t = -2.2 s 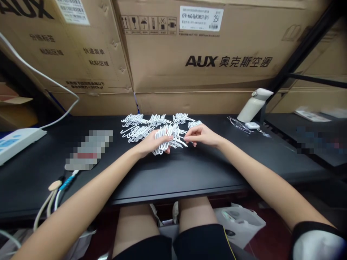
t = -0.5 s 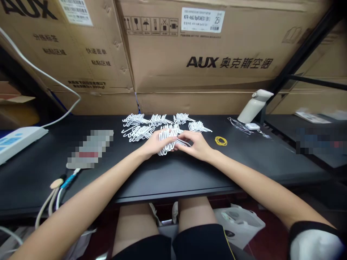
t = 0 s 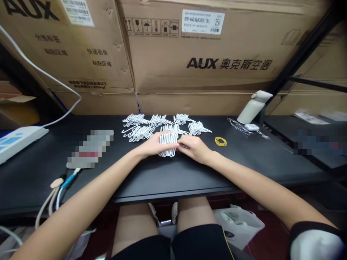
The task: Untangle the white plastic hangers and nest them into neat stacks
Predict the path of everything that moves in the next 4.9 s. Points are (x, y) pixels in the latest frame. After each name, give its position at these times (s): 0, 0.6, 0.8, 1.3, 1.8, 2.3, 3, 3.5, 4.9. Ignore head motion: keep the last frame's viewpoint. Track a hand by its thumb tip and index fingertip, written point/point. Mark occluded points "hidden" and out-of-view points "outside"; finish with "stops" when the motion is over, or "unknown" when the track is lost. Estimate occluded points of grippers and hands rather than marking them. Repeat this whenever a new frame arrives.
bundle of white plastic hangers: (169, 144) (166, 141) (164, 139) (166, 137) (172, 142) (173, 144) (172, 144) (170, 142) (168, 143)
left hand: (178, 146)/(176, 141) (174, 136)/(175, 138) (170, 132)/(172, 133) (174, 136)/(173, 129) (180, 147)/(180, 141) (180, 156)/(181, 143) (180, 150)/(177, 147) (178, 144)/(178, 143) (177, 144)/(179, 144)
right hand: (177, 147)/(177, 148) (183, 136)/(181, 136) (204, 115)/(198, 119) (201, 117)/(201, 119) (181, 136)/(176, 134) (181, 146)/(178, 139) (179, 142)/(177, 134) (219, 136)/(219, 134) (221, 111)/(224, 112)

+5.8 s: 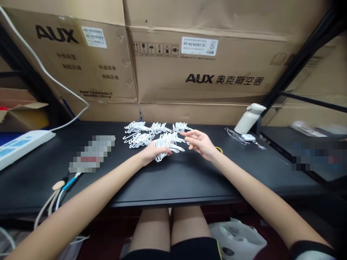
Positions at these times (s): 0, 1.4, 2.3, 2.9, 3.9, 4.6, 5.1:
yellow rubber band: (188, 142) (184, 143) (178, 147) (177, 147) (181, 144) (181, 146) (186, 142)
left hand: (173, 151)/(173, 145) (176, 153)/(178, 146) (176, 152)/(176, 148) (176, 150)/(178, 146) (178, 153)/(178, 152) (179, 153)/(178, 150) (176, 148)/(176, 145)
right hand: (186, 139)/(187, 137) (183, 142)/(180, 133) (177, 154)/(173, 146) (178, 152)/(172, 150) (180, 150)/(178, 136) (179, 155)/(176, 141) (181, 152)/(180, 139)

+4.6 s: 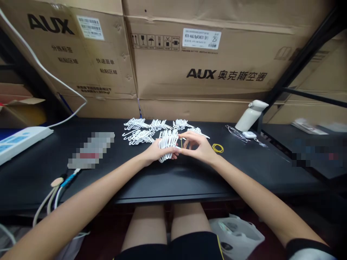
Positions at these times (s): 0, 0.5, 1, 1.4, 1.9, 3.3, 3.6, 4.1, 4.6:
bundle of white plastic hangers: (169, 148) (167, 145) (167, 145) (168, 144) (164, 139) (162, 140) stops
yellow rubber band: (182, 143) (186, 139) (183, 143) (175, 147) (173, 144) (172, 145) (170, 145) stops
left hand: (179, 150)/(178, 147) (176, 145)/(176, 142) (175, 142)/(176, 140) (176, 143)/(177, 141) (171, 135)/(169, 140) (172, 138)/(169, 138) (170, 136)/(168, 136) (168, 135)/(166, 137) (167, 135)/(165, 134)
right hand: (179, 152)/(176, 139) (182, 150)/(181, 136) (180, 154)/(179, 142) (172, 157)/(175, 145) (171, 146)/(175, 148) (175, 148)/(176, 146) (174, 151)/(169, 145) (174, 152)/(169, 154) (174, 149)/(173, 150)

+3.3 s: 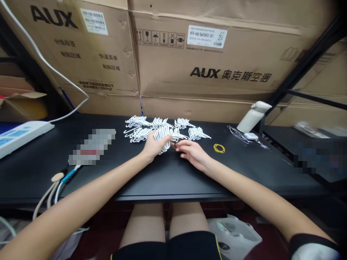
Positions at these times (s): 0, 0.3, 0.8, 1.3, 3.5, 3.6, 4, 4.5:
bundle of white plastic hangers: (164, 139) (163, 139) (162, 138) (162, 138) (162, 141) (162, 141) (170, 149) (171, 149)
left hand: (173, 137)/(170, 136) (171, 135)/(169, 134) (170, 134)/(167, 135) (169, 133)/(167, 133) (166, 131)/(165, 135) (167, 132)/(165, 135) (176, 144)/(178, 144) (180, 149)/(181, 143)
right hand: (176, 146)/(178, 145) (175, 149)/(171, 144) (175, 151)/(171, 152) (176, 148)/(174, 148) (172, 152)/(164, 144) (176, 147)/(168, 140) (186, 135)/(181, 136) (189, 133)/(186, 126)

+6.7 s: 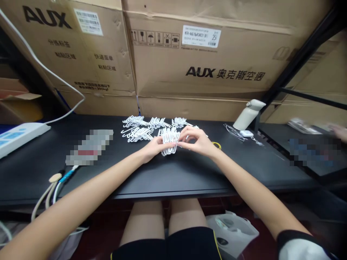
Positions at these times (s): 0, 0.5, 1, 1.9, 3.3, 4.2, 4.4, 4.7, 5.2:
bundle of white plastic hangers: (170, 142) (171, 144) (170, 137) hidden (209, 122) stops
pile of white plastic hangers: (137, 134) (137, 134) (137, 134) (137, 134) (137, 134) (137, 134) (137, 134) (141, 137) (145, 147)
left hand: (176, 145)/(178, 142) (175, 150)/(176, 144) (172, 139)/(174, 135) (175, 154)/(176, 151) (132, 126)/(130, 126) (129, 132)/(132, 124) (130, 126)/(129, 123) (151, 132)/(150, 127) (151, 145)/(153, 140)
right hand: (179, 143)/(180, 142) (179, 144)/(180, 145) (178, 135)/(179, 138) unknown

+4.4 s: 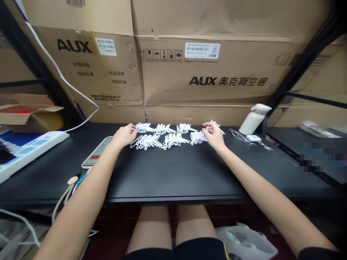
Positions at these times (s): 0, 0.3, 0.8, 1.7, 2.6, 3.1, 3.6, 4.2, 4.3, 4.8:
pile of white plastic hangers: (147, 142) (149, 142) (152, 151) (164, 163) stops
single white plastic hanger: hidden hidden hidden hidden (177, 160) (178, 160) (180, 160) (193, 164) (195, 161) (181, 153)
left hand: (138, 132)/(137, 129) (158, 138)/(157, 133) (158, 150)/(159, 145) (178, 149)/(180, 150) (176, 152)/(177, 155) (176, 154)/(178, 156) (178, 153)/(178, 155) (178, 153)/(177, 155) (179, 152)/(177, 154) (181, 153)/(179, 143)
right hand: (203, 130)/(203, 126) (203, 130)/(203, 125) (202, 129)/(201, 125) (180, 153)/(179, 153) (181, 159)/(181, 157) (183, 158)/(180, 158) (181, 156)/(178, 159) (189, 158)/(189, 162) (190, 154)/(190, 157) (182, 147)/(180, 149)

